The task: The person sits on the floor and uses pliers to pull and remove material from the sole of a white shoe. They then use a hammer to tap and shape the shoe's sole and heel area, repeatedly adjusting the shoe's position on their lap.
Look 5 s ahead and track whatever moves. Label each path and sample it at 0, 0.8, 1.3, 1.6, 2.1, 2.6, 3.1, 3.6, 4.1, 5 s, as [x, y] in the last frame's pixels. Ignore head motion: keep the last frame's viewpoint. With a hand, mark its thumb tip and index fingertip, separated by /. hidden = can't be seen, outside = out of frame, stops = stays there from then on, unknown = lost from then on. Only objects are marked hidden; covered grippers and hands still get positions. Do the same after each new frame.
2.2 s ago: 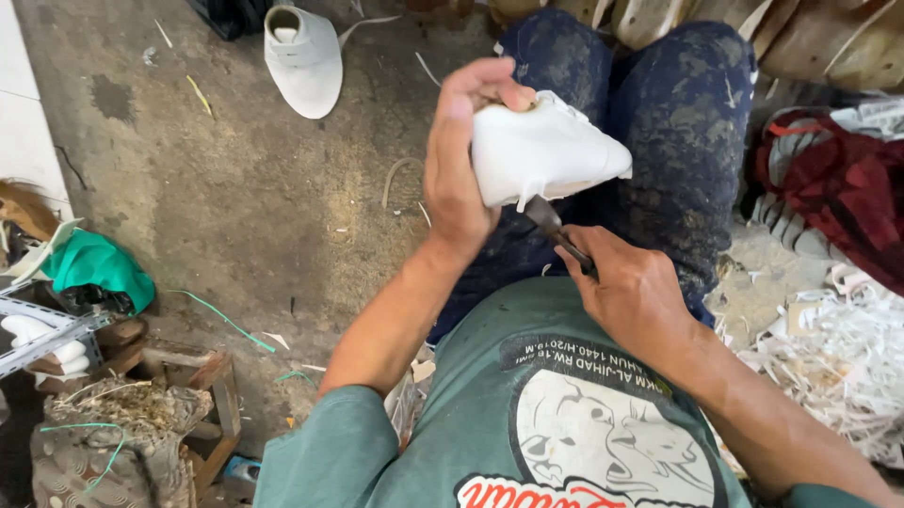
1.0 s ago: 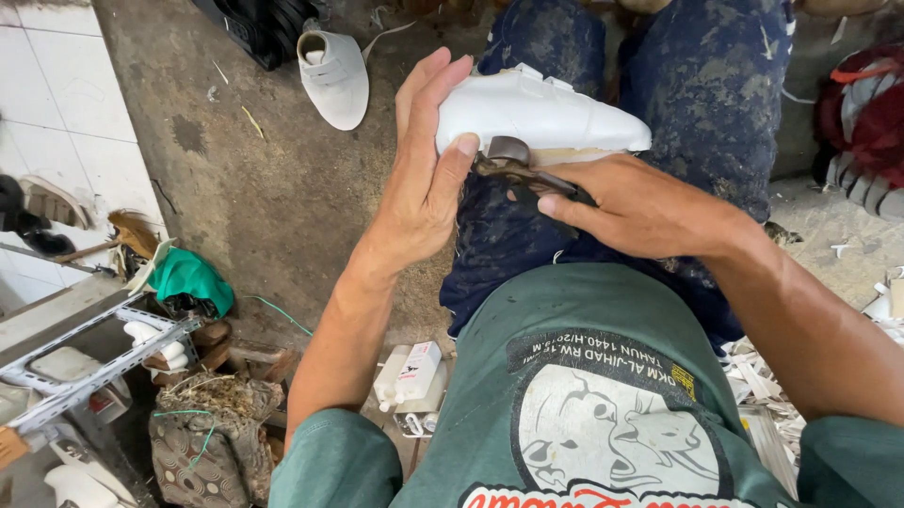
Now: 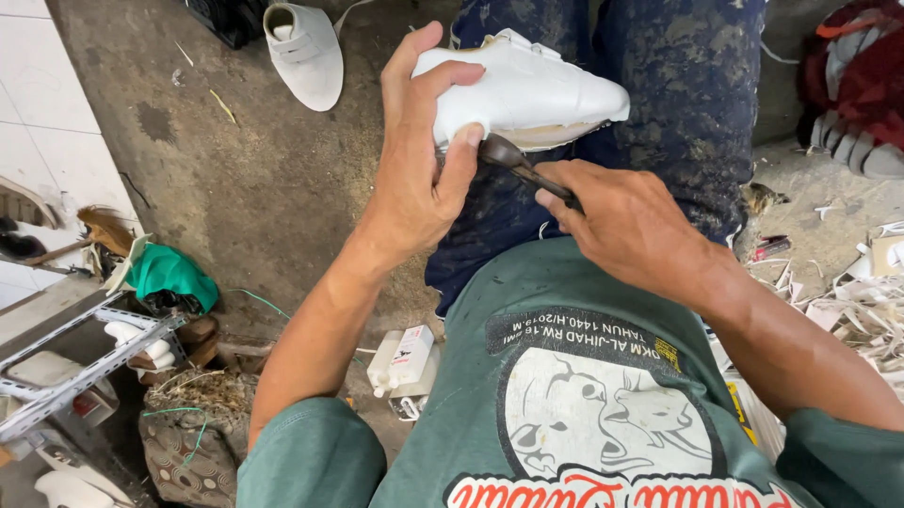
white shoe on a last: [523, 93] [518, 100] [581, 84] [578, 65] [559, 59] [555, 70] [554, 109] [504, 108] [525, 104] [542, 84]
dark metal pliers: [528, 171] [684, 240] [684, 240] [684, 240] [684, 240] [684, 240] [684, 240] [643, 225] [626, 149] [622, 124]
cobbler's hammer with wooden handle: hidden hidden outside outside [614, 75] [598, 83] outside outside outside hidden
left hand: [470, 129]/[475, 77] [445, 113]/[426, 65] [496, 68]/[496, 15] [476, 51]/[523, 21] [430, 57]/[508, 24] [429, 61]/[505, 26] [500, 152]/[466, 80] [502, 133]/[489, 59] [474, 97]/[485, 18] [490, 106]/[526, 21]
right hand: [547, 198]/[544, 184] [683, 216]/[687, 145] outside [732, 11]/[711, 24] [566, 102]/[591, 60] [584, 95]/[611, 58] outside [649, 234]/[671, 230] [622, 193]/[603, 195] [676, 145]/[629, 128]

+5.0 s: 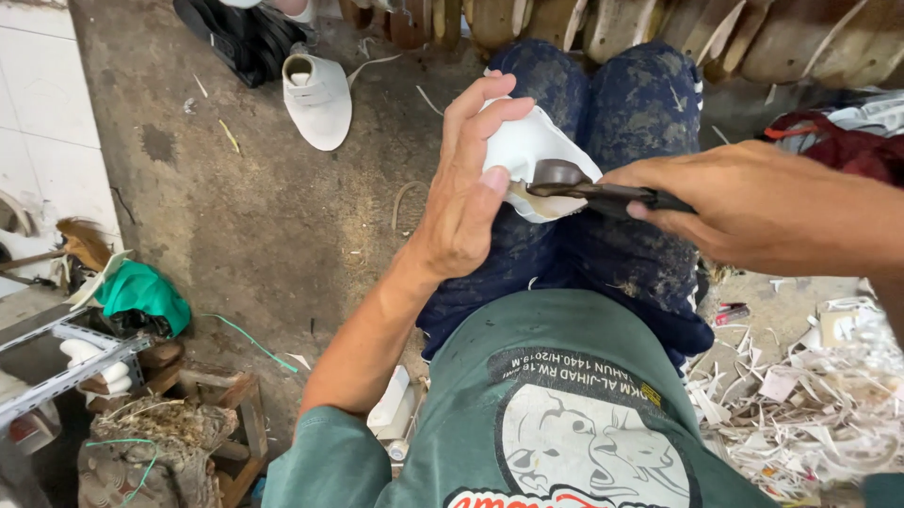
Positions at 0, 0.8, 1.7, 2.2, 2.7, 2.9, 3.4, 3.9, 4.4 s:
white shoe on a last: [537, 159] [514, 173] [515, 170] [523, 174] [527, 186] [526, 181] [542, 170] [518, 173] [518, 131]
dark metal pliers: [600, 192] [583, 232] [574, 239] [578, 222] [569, 253] [565, 223] [553, 238] [600, 285] [632, 268]
left hand: [493, 173]/[526, 109] [500, 191]/[531, 153] [497, 196]/[528, 152] [498, 185]/[522, 149] [515, 203]/[542, 166] [510, 188]/[531, 168] [516, 194]/[526, 149] [517, 176]/[528, 141] [555, 138]/[522, 40]
right hand: [645, 217]/[606, 198] [616, 275]/[627, 235] [598, 274]/[598, 235] [594, 246]/[590, 209] [589, 282]/[594, 244] [584, 248]/[584, 217] [567, 267]/[573, 245] [600, 285]/[597, 249] unknown

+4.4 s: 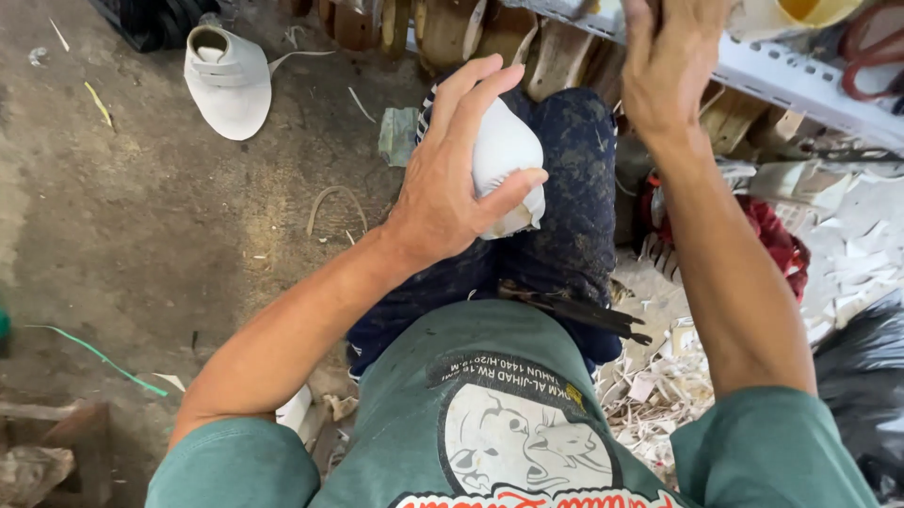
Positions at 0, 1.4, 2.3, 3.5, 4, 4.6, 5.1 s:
white shoe on a last: [504, 162] [512, 165] [533, 200] [504, 198] [510, 190] stops
cobbler's hammer with wooden handle: hidden [658, 157] [594, 207] [573, 193] [597, 221] [540, 201] [584, 193]
left hand: [538, 173]/[518, 79] [539, 169]/[469, 31] [504, 185]/[496, 153] [483, 184]/[493, 154] [480, 181]/[485, 149] [463, 189]/[483, 149] [500, 166]/[494, 127]

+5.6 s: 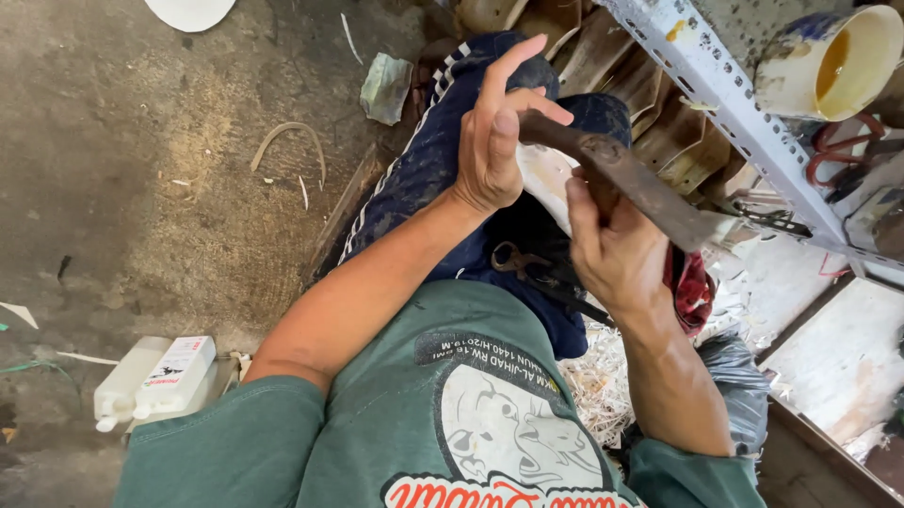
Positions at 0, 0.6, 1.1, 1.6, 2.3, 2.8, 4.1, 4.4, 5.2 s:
white shoe on a last: [558, 181] [562, 184] [563, 177] [563, 176] [556, 174] [604, 188] [670, 221] [603, 217] [541, 194]
cobbler's hammer with wooden handle: [607, 161] [629, 174] [613, 192] [602, 197] [646, 215] [762, 267] [756, 241] [753, 266] [720, 264]
left hand: [499, 113]/[556, 103] [508, 128]/[526, 57] [503, 120]/[510, 37] [494, 111]/[503, 27] [474, 62]/outside [646, 218]/[672, 137] [657, 266]/[705, 194] [616, 255]/[627, 189] [554, 228]/[568, 157]
right hand: [584, 189]/[595, 175] [611, 190]/[611, 193] [588, 204]/[596, 190] [616, 227]/[600, 220] [611, 221]/[617, 206] [713, 264]/[715, 260] [708, 240]/[701, 254] [699, 264]/[679, 303] [637, 266]/[648, 230]

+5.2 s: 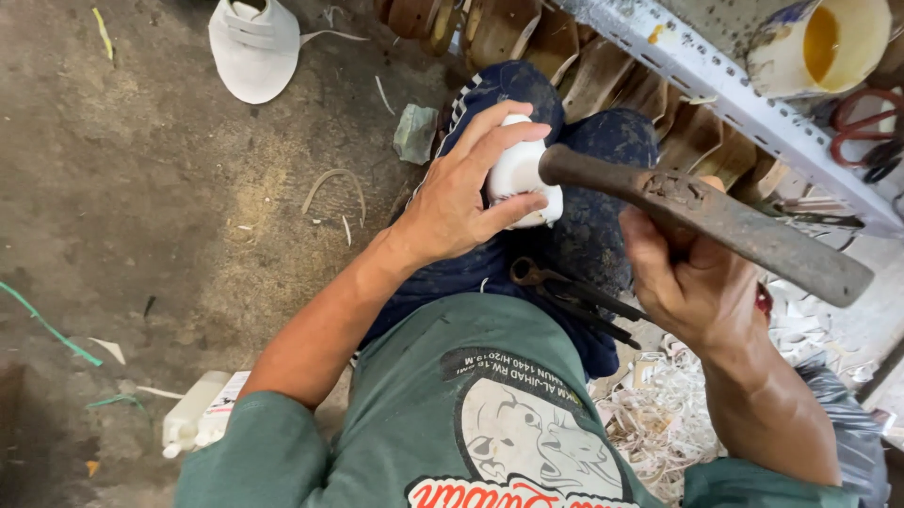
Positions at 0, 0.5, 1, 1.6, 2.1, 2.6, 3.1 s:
white shoe on a last: [524, 174] [530, 165] [588, 172] [590, 167] [572, 197] [582, 150] [632, 166]
dark metal pliers: [572, 298] [572, 298] [572, 298] [572, 298] [572, 298] [545, 294] [608, 293]
cobbler's hammer with wooden handle: [678, 200] [694, 186] [703, 187] [602, 193] outside [739, 37] [739, 37]
left hand: [539, 202]/[543, 139] [522, 187]/[525, 131] [522, 161]/[523, 115] [464, 120]/[527, 120] [561, 234]/[605, 162] [640, 167]/[668, 136] [694, 139]/[684, 143]
right hand: [617, 226]/[625, 195] [619, 205]/[602, 225] [651, 194]/[628, 234] [541, 180]/[556, 181] [658, 14]/outside [576, 303]/[593, 298] [618, 321]/[600, 319]

